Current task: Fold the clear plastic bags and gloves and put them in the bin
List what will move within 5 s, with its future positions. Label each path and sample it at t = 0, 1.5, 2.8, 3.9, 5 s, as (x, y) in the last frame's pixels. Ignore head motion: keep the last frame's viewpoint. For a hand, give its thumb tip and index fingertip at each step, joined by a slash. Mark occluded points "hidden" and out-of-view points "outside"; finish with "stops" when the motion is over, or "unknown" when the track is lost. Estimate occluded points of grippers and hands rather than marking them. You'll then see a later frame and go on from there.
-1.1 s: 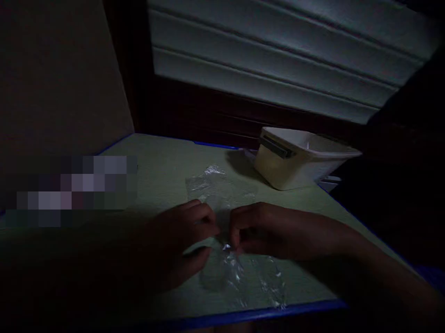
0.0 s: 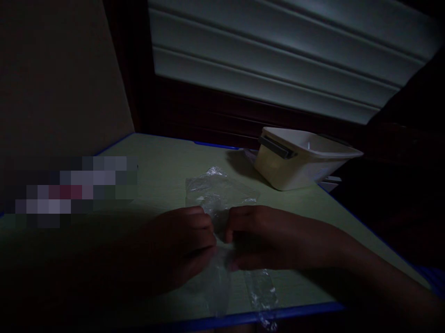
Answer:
clear plastic bag: (222, 229) (225, 218) (223, 215) stops
left hand: (210, 244)/(209, 259) (214, 251)/(203, 260) (211, 242)/(202, 249) (217, 265)/(207, 257) (218, 264)/(210, 258)
right hand: (230, 272)/(226, 251) (232, 238)/(236, 246) (229, 223)/(233, 233) (229, 207)/(231, 212) (226, 219)/(230, 223)

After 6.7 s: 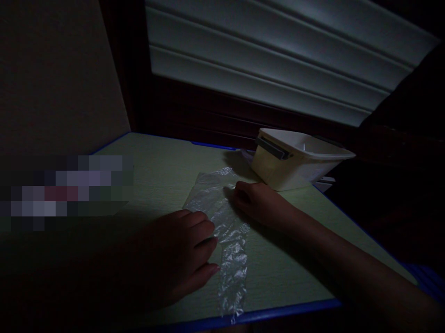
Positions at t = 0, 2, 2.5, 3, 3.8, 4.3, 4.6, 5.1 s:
clear plastic bag: (221, 216) (219, 210) (220, 206) stops
left hand: (217, 263)/(212, 255) (204, 249)/(201, 253) (202, 229)/(202, 243) (206, 221)/(212, 212) (208, 228)/(213, 221) (210, 224)/(214, 218) unknown
right hand: (236, 197)/(238, 204) (232, 247)/(227, 250) (224, 245)/(225, 241) (220, 234)/(224, 240) (224, 242)/(221, 247) (224, 241)/(224, 247) (222, 238)/(224, 241) (224, 239)/(216, 220)

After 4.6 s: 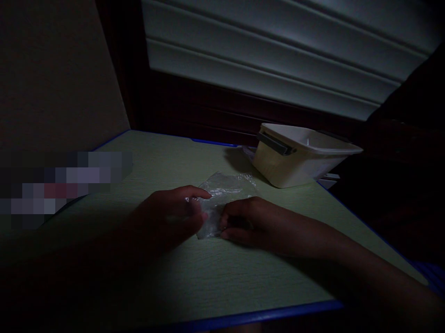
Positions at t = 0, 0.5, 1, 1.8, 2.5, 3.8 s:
right hand: (221, 236)/(223, 239) (223, 237)/(216, 218) (222, 244)/(218, 224) (220, 221)/(221, 224) (227, 221)/(226, 223) (257, 227)/(246, 222)

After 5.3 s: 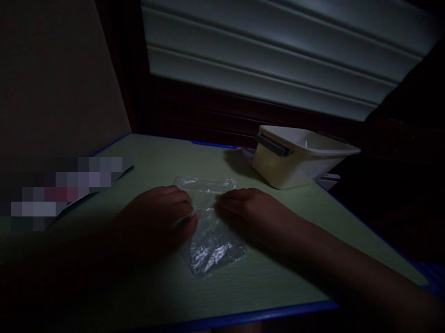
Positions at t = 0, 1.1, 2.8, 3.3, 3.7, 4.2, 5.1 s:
clear plastic bag: (210, 222) (214, 240) (218, 231) (219, 229) (221, 232) (223, 234) (224, 237)
left hand: (193, 214)/(190, 222) (177, 184)/(176, 190) (189, 191)/(189, 189) (190, 192)/(187, 188) (191, 195)/(188, 192) (189, 198)/(185, 199) (183, 200)/(188, 207)
right hand: (225, 213)/(219, 217) (229, 192)/(233, 192) (239, 194)/(242, 190) (239, 198)/(244, 192) (240, 197)/(247, 194) (241, 197)/(248, 195) (245, 203)/(242, 210)

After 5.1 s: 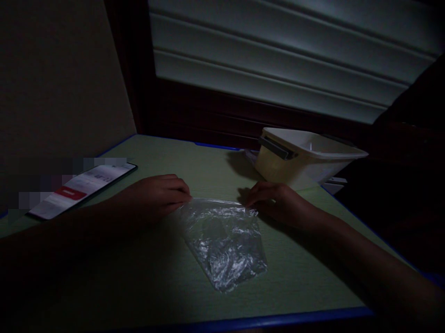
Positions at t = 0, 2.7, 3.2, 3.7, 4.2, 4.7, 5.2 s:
clear plastic bag: (225, 240) (228, 241) (226, 230) (224, 227) (226, 224) (226, 222) (227, 226)
right hand: (246, 206)/(243, 213) (245, 206)/(248, 209) (253, 192)/(255, 198) (250, 196)/(250, 184) (246, 207)/(253, 202) (247, 207)/(251, 201) (245, 208)/(253, 206)

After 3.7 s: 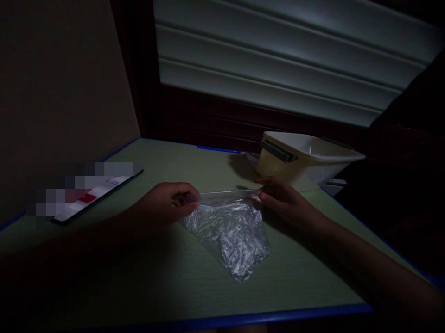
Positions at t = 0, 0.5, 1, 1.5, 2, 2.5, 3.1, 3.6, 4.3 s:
clear plastic bag: (229, 228) (231, 225) (231, 223) (231, 227) (232, 229) (231, 230) (227, 226) (229, 221) (230, 212)
left hand: (201, 205)/(196, 206) (205, 206)/(200, 199) (199, 207)/(196, 204) (196, 212)/(199, 207) (191, 210)/(201, 216) (190, 212)/(200, 219) (186, 209)/(195, 215) (187, 220)/(199, 225) (187, 233)/(199, 232)
right hand: (254, 197)/(253, 186) (250, 208)/(256, 204) (250, 209)/(254, 203) (249, 209)/(256, 207) (256, 209)/(254, 213) (267, 211)/(251, 196) (234, 271)/(222, 229) (239, 251)/(225, 223) (206, 262)/(202, 213)

